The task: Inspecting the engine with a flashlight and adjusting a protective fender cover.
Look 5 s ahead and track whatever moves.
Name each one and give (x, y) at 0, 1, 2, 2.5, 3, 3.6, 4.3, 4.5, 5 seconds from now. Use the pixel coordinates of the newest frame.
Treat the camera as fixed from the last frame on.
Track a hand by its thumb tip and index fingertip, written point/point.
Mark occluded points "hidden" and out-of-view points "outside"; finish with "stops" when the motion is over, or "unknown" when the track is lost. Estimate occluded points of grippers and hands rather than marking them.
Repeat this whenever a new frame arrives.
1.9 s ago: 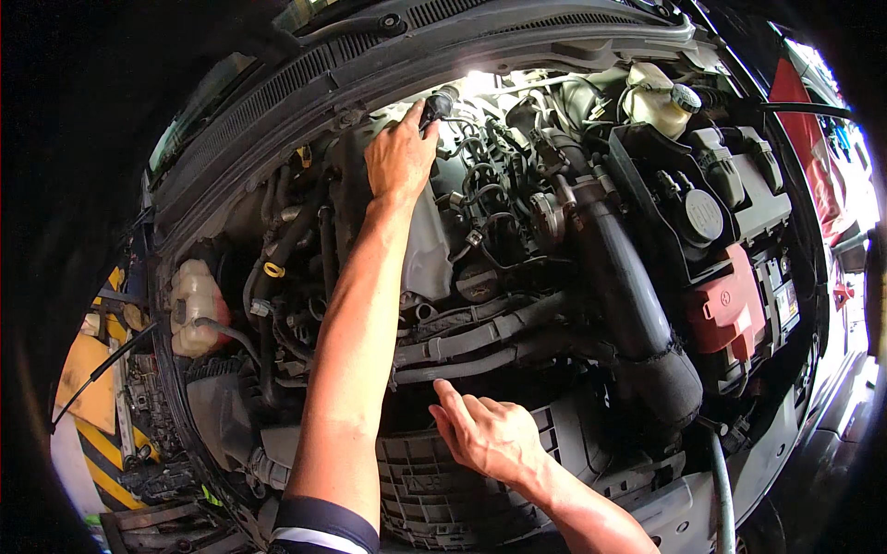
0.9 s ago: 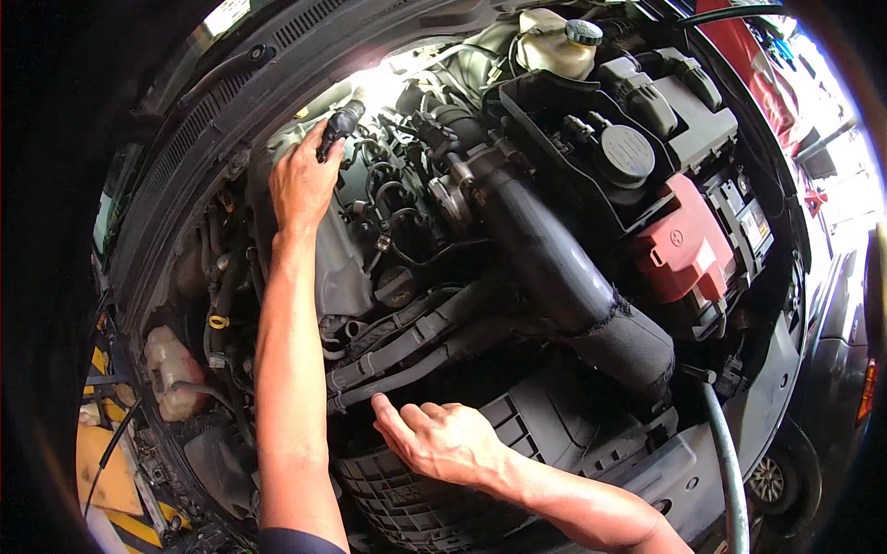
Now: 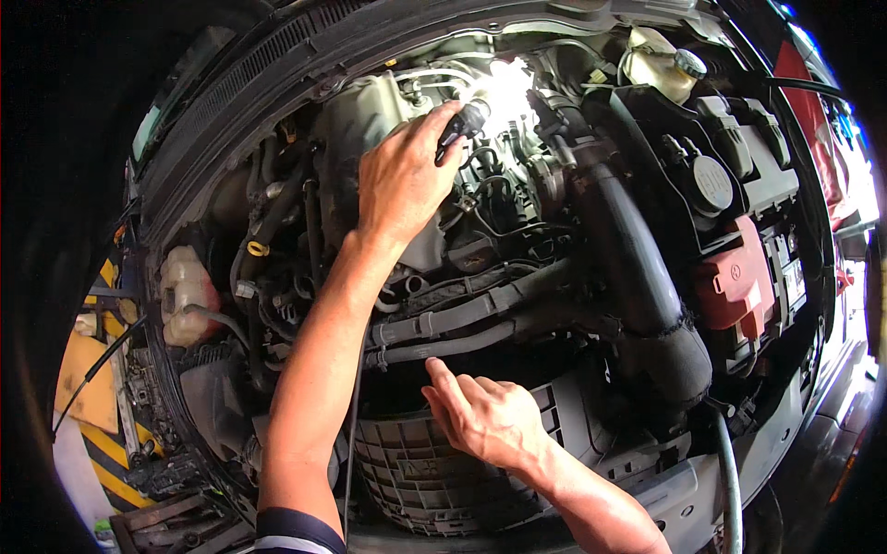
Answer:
corded work light with bare bulb: (474, 115) (500, 183) (492, 140) (436, 108) (409, 114) (417, 113) (375, 132) (310, 210) (218, 381)
left hand: (466, 142)/(463, 104) (451, 242)/(464, 203) (437, 173)/(438, 144) (421, 133)/(404, 101) (405, 138)/(402, 111) (410, 135)/(407, 111) (362, 138)/(360, 117) (241, 279)/(231, 244) (235, 424)/(221, 417)
right hand: (433, 396)/(436, 362) (438, 406)/(431, 364) (433, 396)/(439, 361) (437, 391)/(442, 357) (437, 391)/(437, 362) (432, 394)/(436, 365) (435, 383)/(438, 363) (433, 382)/(438, 359) (441, 380)/(441, 358)

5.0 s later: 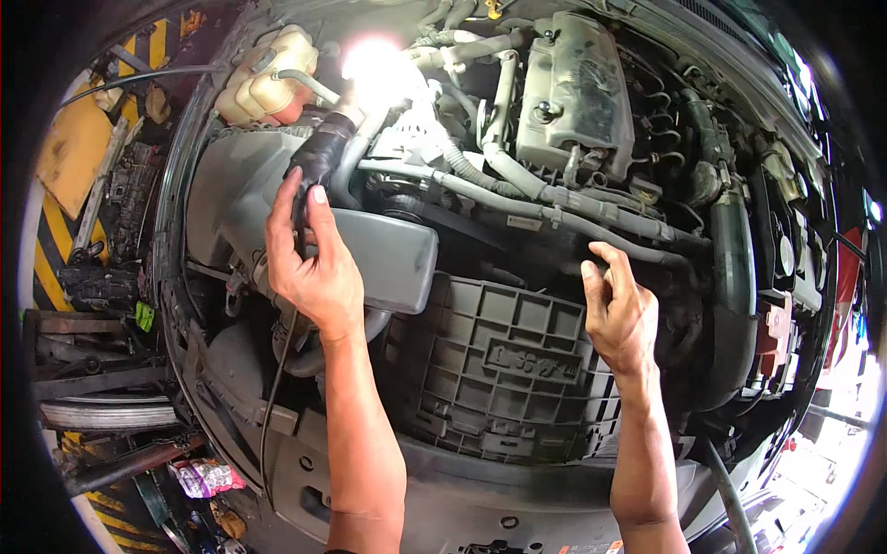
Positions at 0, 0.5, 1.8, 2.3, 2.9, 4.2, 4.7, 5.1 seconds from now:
corded work light with bare bulb: (341, 122) (324, 54) (264, 79) (232, 116) (236, 137) (241, 142) (241, 158) (212, 190)
left hand: (312, 188)/(293, 172) (317, 133)/(307, 110) (268, 157)/(255, 134) (248, 171)/(237, 151) (244, 192)/(233, 173) (253, 187)/(245, 171) (259, 171)/(252, 154) (212, 373)/(197, 352)
right hand: (589, 269)/(598, 250) (576, 280)/(585, 260) (587, 287)/(594, 271) (605, 287)/(606, 272) (527, 451)/(554, 403) (531, 454)/(554, 405) (531, 447)/(553, 403) (533, 442)/(555, 402)

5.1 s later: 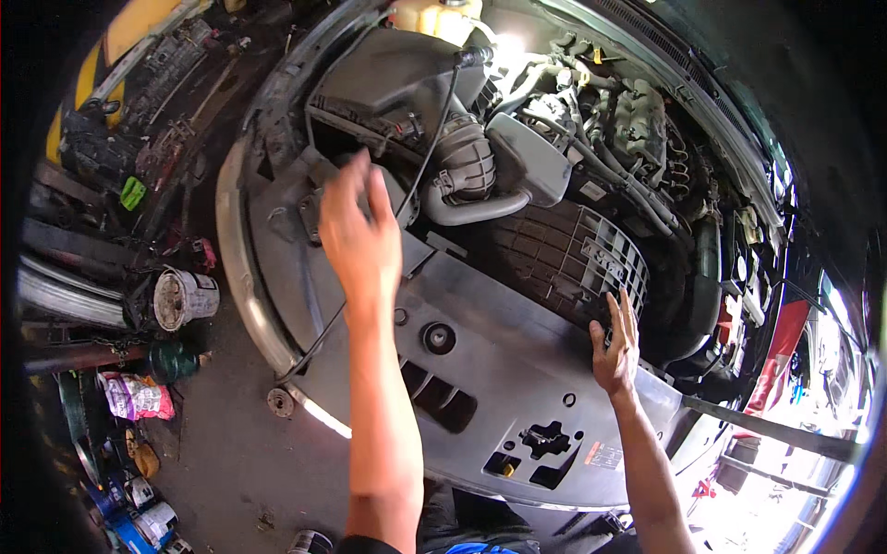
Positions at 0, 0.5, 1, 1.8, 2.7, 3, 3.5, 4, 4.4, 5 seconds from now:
corded work light with bare bulb: (484, 57) (484, 57) (486, 60) (598, 202) (596, 191) stops
left hand: (385, 174)/(364, 154) (433, 169)/(416, 143) (476, 90)/(455, 71) (600, 216)/(585, 214) (506, 394)/(509, 365) (507, 392)/(504, 360) (503, 383)/(496, 353) (611, 487)/(625, 471) (635, 539)/(638, 540) (539, 496)/(533, 488)
right hand: (596, 324)/(613, 295) (596, 322)/(614, 295) (594, 325)/(614, 296) (597, 324)/(614, 297) (591, 322)/(611, 297) (587, 337)/(611, 312) (539, 549)/(544, 540) outside outside outside

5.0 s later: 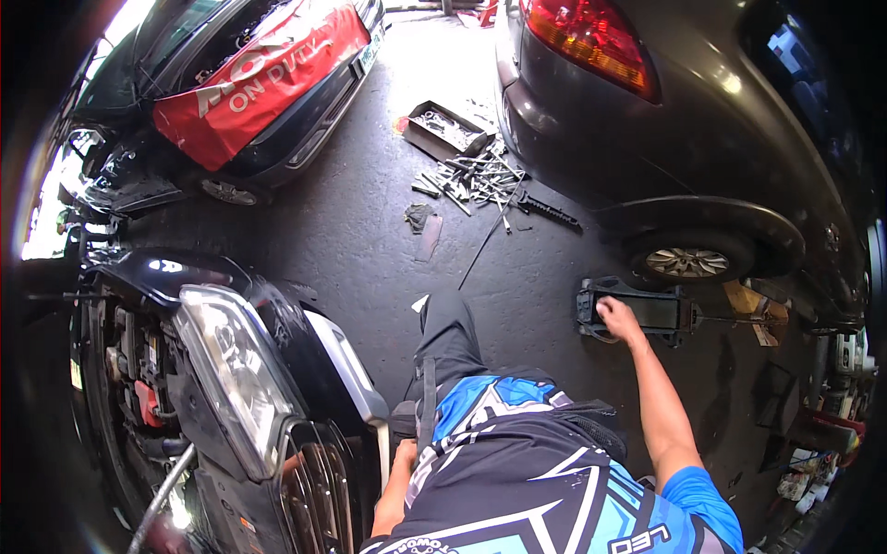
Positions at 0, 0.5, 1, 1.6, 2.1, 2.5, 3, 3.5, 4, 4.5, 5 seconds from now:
left hand: (418, 436)/(417, 435) (388, 266)/(388, 275) (380, 150)/(380, 157) (395, 104)/(395, 111) (392, 93)/(388, 98) (475, 118)/(474, 117) (490, 119)/(494, 115) (491, 121)/(491, 122) (481, 137)/(490, 128) (408, 120)/(410, 119) (280, 88)/(281, 97)
right hand: (598, 307)/(599, 304) (519, 226)/(526, 232) (446, 138)/(450, 146) (448, 118)/(453, 126) (416, 120)/(416, 126) (454, 166)/(459, 172) (432, 158)/(441, 166) (427, 157)/(437, 166) (443, 156)/(453, 162) (443, 186)/(444, 194) (431, 105)/(436, 109)

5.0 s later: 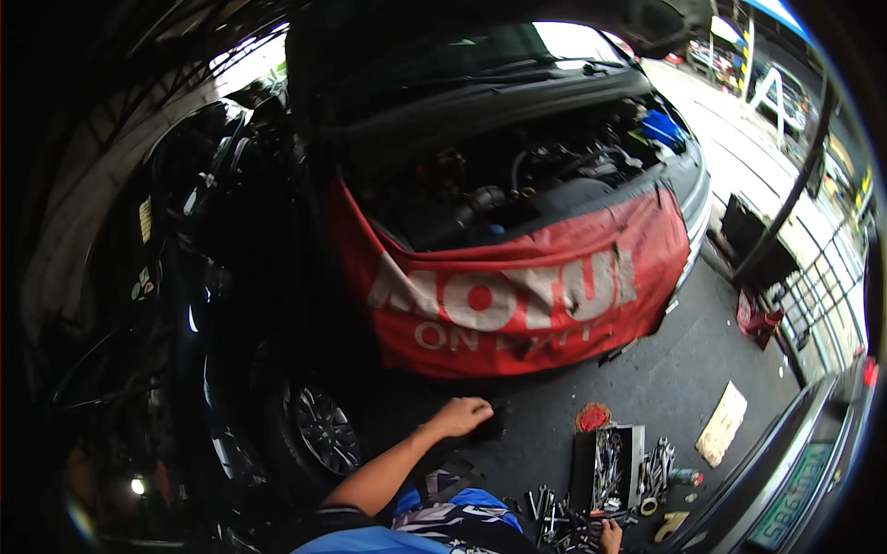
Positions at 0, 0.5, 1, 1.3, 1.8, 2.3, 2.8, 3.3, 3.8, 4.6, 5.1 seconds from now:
red Motul fender cover: (513, 298) (487, 303) (494, 311) (495, 310) (498, 304) (491, 303) (492, 302) (488, 302) (488, 298) (494, 293) (498, 292)
left hand: (490, 410)/(486, 407) (333, 157)/(332, 158) (331, 147)/(335, 148) (331, 146)/(332, 144) (346, 150)/(331, 145) (343, 141)/(337, 141) (342, 142)/(334, 137) (340, 141)/(338, 140) (340, 136)/(337, 139) (344, 134)/(336, 140) (328, 149)/(333, 151)
right hand: (601, 519)/(602, 517) (593, 398)/(594, 402) (608, 436)/(610, 436) (628, 435)/(631, 431) (606, 425)/(603, 434) (601, 424)/(599, 432) (594, 406)/(589, 410) unknown

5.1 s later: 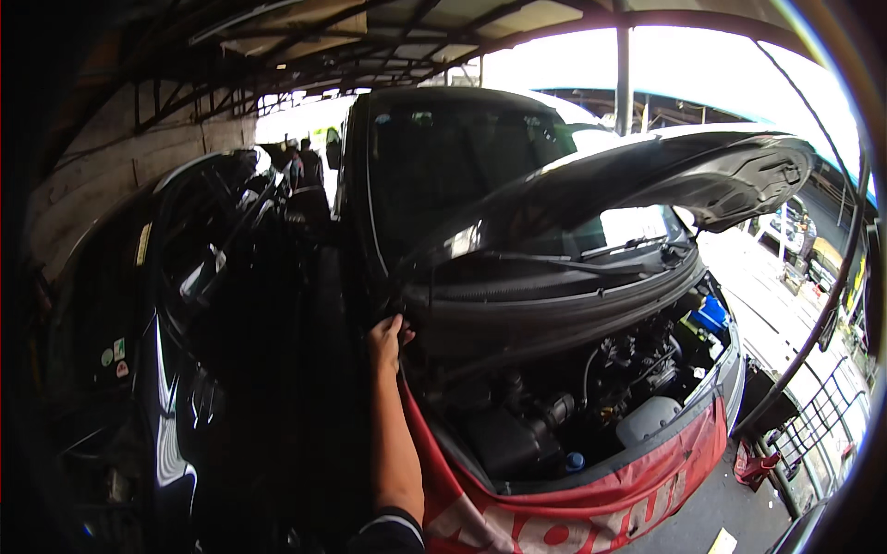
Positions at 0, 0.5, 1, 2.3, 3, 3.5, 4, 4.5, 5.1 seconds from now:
red Motul fender cover: (561, 515) (564, 533) (580, 524) (676, 459) (627, 502) (635, 496) (642, 494) (702, 506) (766, 472)
left hand: (391, 311)/(395, 312) (378, 293)/(377, 301) (384, 406)/(378, 405) outside (574, 461)/(553, 468) (552, 472)/(524, 466) (520, 470)/(500, 460) (610, 511)/(609, 514) (752, 468)/(750, 474)
right hand: outside outside (692, 498)/(688, 495) (743, 344)/(740, 337) (690, 456)/(693, 445) (695, 436)/(700, 429) (684, 459)/(689, 447) (735, 480)/(736, 476) (784, 480)/(784, 480)

